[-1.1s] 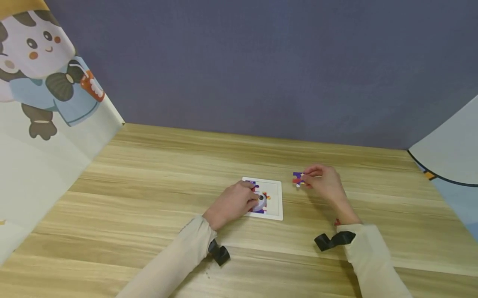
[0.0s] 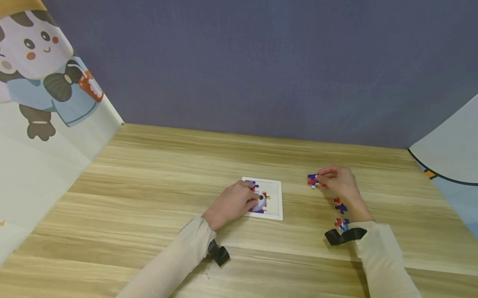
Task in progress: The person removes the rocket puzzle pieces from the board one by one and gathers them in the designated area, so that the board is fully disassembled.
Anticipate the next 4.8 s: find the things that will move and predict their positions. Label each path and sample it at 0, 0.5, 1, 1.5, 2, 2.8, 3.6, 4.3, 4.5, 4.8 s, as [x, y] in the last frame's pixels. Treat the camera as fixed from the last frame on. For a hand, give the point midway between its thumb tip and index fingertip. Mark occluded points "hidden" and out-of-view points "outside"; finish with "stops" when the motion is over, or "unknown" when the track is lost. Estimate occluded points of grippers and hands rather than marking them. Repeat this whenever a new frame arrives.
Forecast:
right hand: [322, 176] [322, 179] [321, 178] [328, 175] [313, 173] [272, 191] [266, 198] stops

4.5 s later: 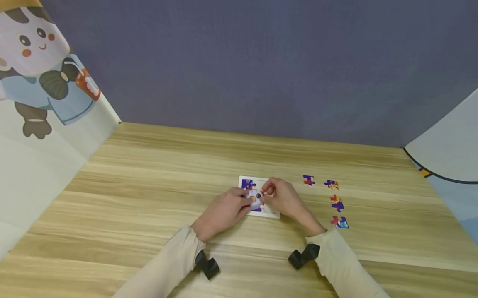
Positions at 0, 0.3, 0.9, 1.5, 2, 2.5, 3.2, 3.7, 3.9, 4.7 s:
white puzzle piece with rocket window: [258, 196] [257, 196] [257, 196] [257, 196] [257, 196] [257, 195] [261, 194] [273, 189] [282, 187] [306, 189]
right hand: [265, 196] [265, 196] [265, 196] [265, 195] [266, 194] [266, 192] [271, 190] [284, 186] [292, 184] [316, 186]

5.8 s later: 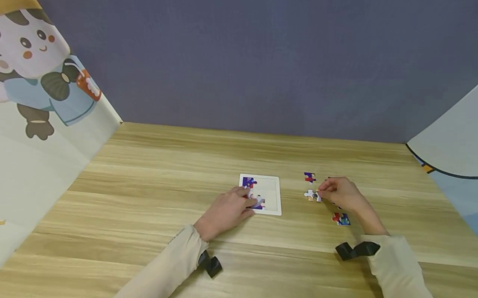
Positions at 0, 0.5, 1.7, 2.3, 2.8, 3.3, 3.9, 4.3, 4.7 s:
right hand: [323, 194] [323, 195] [284, 188] [269, 194] [261, 200] stops

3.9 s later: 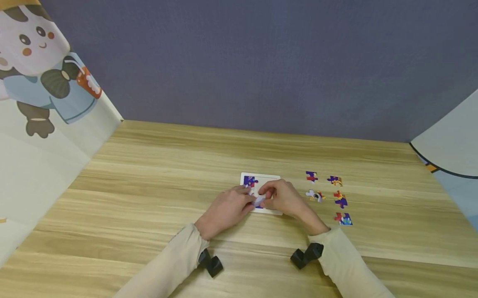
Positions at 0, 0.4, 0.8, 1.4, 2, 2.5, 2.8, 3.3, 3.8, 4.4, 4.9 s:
white and purple edge puzzle piece: [258, 202] [258, 202] [257, 202] [258, 202] [258, 203] [257, 203] [257, 203] [257, 202] [257, 202] [260, 201] [293, 193]
right hand: [262, 201] [262, 201] [263, 201] [264, 199] [264, 199] [264, 198] [264, 198] [264, 198] [263, 197] [267, 197] [297, 188]

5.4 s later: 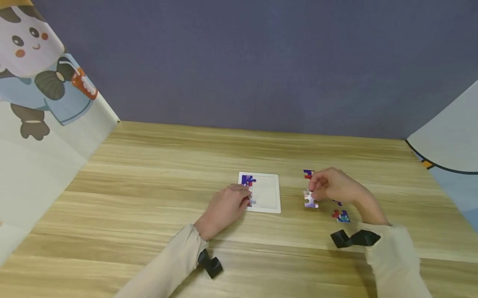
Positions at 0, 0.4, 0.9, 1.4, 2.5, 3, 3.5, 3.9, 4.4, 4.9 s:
white and purple edge puzzle piece: [311, 199] [319, 208] [316, 212] [317, 212] hidden [315, 207] stops
right hand: [315, 196] [323, 204] [319, 207] [320, 205] [269, 182] [257, 183] [255, 185] [254, 185] stops

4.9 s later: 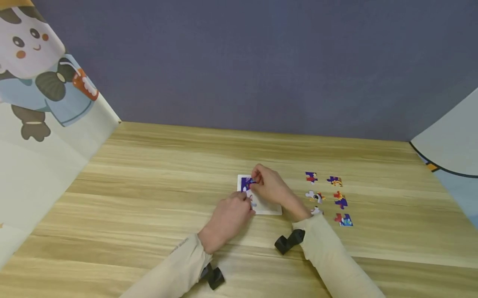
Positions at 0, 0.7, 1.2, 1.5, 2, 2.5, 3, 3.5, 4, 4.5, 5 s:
purple corner puzzle piece: [247, 182] [246, 181] [249, 178] [257, 175] [273, 171] [290, 169] [288, 173] stops
left hand: [253, 211] [253, 208] [253, 208] [254, 209] [253, 208] [253, 209] [252, 209] [252, 208] [252, 206] [250, 198] [247, 192]
right hand: [255, 183] [253, 180] [257, 176] [263, 172] [280, 167] [297, 167] [295, 170] [297, 169] [294, 168] [277, 175] [258, 184]

